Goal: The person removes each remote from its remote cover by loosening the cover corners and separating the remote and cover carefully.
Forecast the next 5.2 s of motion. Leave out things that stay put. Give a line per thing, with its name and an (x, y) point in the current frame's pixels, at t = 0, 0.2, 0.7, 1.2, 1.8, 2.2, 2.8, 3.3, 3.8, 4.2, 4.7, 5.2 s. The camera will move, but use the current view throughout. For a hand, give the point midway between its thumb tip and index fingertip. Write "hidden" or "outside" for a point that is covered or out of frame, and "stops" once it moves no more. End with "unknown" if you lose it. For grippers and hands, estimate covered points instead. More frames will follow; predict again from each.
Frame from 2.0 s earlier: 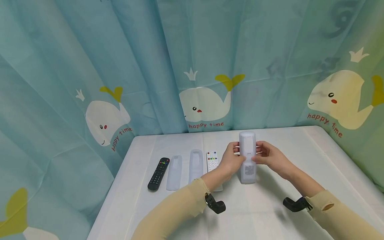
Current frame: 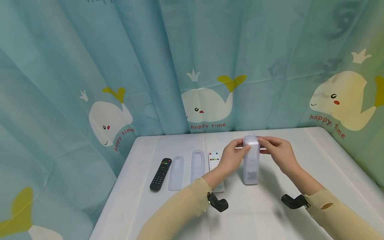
translucent silicone remote cover: (251, 160) (252, 161) (252, 162) (252, 164) (253, 164) (252, 164) (252, 165) (252, 165) (252, 167) stops
left hand: (248, 143) (249, 144) (249, 145) (250, 146) (251, 146) (250, 146) (249, 142) (247, 143) (246, 153) (246, 150) (246, 152) (245, 156)
right hand: (259, 139) (260, 139) (259, 141) (256, 144) (257, 146) (260, 146) (258, 145) (258, 145) (258, 144) (259, 145) (263, 149) (260, 152)

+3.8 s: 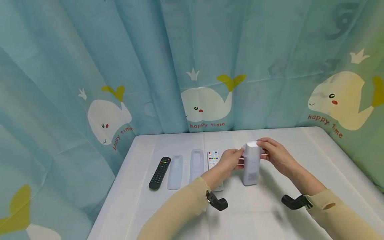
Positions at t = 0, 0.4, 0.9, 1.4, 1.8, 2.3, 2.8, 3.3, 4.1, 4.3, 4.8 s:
left hand: (245, 152) (245, 149) (245, 151) (245, 155) (244, 155) (245, 156) (246, 156) (245, 158) (243, 163) stops
right hand: (257, 143) (258, 144) (262, 148) (259, 151) (258, 154) (258, 159) (258, 158) (260, 155) (259, 162) (259, 164) (260, 168)

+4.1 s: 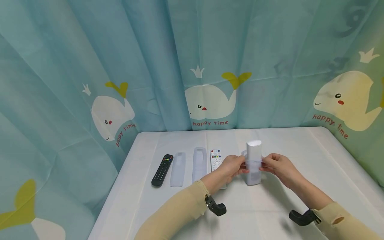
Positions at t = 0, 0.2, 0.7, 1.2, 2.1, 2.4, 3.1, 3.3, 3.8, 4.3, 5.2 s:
translucent silicone remote cover: (254, 171) (254, 172) (254, 172) (254, 172) (253, 169) (253, 170) (251, 171) (251, 171) (252, 173) (250, 172) (248, 179)
left hand: (247, 163) (247, 164) (246, 165) (246, 165) (249, 160) (250, 160) (244, 158) (243, 158) (242, 161) (243, 159) (258, 168)
right hand: (262, 162) (263, 164) (263, 167) (263, 169) (266, 153) (261, 141) (257, 139) (255, 138) (256, 138) (255, 138) (251, 142)

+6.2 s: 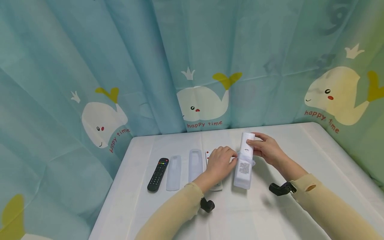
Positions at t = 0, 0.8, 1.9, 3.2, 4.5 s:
left hand: (236, 158) (236, 161) (252, 162) (237, 162) (252, 165)

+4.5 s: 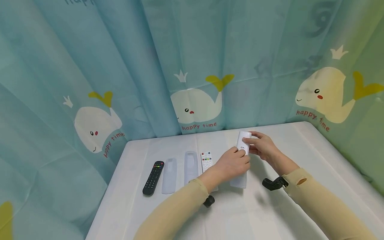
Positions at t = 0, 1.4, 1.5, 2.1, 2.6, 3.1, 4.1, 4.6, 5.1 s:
white remote control: (242, 156) (244, 149) (246, 148) (245, 147) (246, 146) (247, 147) (243, 149) stops
translucent silicone remote cover: (239, 175) (241, 168) (241, 167) (241, 167) (242, 168) (243, 171) (240, 177) (240, 180) (241, 184)
left hand: (246, 164) (238, 168) stops
right hand: (246, 136) (251, 130) (251, 130) (251, 129) (252, 130) (252, 130) (247, 133) stops

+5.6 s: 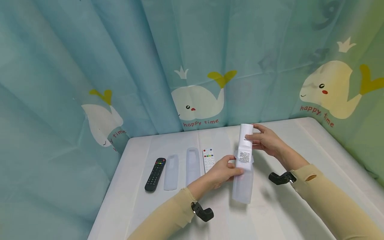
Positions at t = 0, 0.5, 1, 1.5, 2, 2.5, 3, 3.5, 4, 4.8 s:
white remote control: (245, 147) (247, 145) (244, 147) (242, 147) (245, 140) (255, 128) (255, 134) (255, 140) (256, 147) (254, 159)
translucent silicone remote cover: (243, 182) (245, 184) (242, 188) (242, 186) (241, 181) (240, 179) (236, 169) (236, 164) stops
left hand: (242, 165) (244, 168) (240, 165) (240, 165) (237, 165) (235, 163) (230, 155) (230, 151) (230, 151) (228, 154)
right hand: (248, 130) (250, 128) (248, 132) (247, 136) (249, 129) (260, 122) (258, 130) (259, 142) (261, 150) (262, 159)

